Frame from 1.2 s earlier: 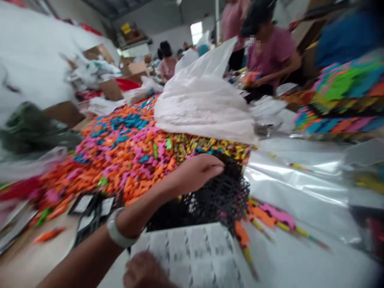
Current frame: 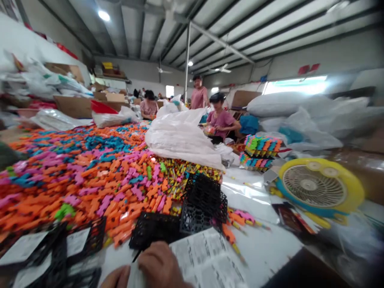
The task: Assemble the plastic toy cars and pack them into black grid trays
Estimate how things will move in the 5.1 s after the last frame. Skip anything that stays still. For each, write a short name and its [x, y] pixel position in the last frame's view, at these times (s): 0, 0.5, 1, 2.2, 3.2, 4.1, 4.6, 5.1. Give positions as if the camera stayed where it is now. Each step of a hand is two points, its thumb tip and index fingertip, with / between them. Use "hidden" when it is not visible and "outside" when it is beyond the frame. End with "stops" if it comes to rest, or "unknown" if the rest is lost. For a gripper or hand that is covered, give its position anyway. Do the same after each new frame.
black grid tray: [203, 193] [203, 193] [203, 193] [207, 193] [213, 203] [205, 193] stops
sheet of white printed labels: [201, 262] outside outside [186, 278] [186, 278] outside outside outside
white printed label: hidden [143, 287] [143, 280] [212, 195] [202, 194] hidden hidden hidden
right hand: [143, 266]/[135, 262] [146, 275]/[138, 264] [148, 271]/[139, 271] [221, 197]/[221, 195] [225, 191]/[221, 187] [161, 271]/[152, 260] [142, 279]/[134, 267] [155, 269]/[146, 274]

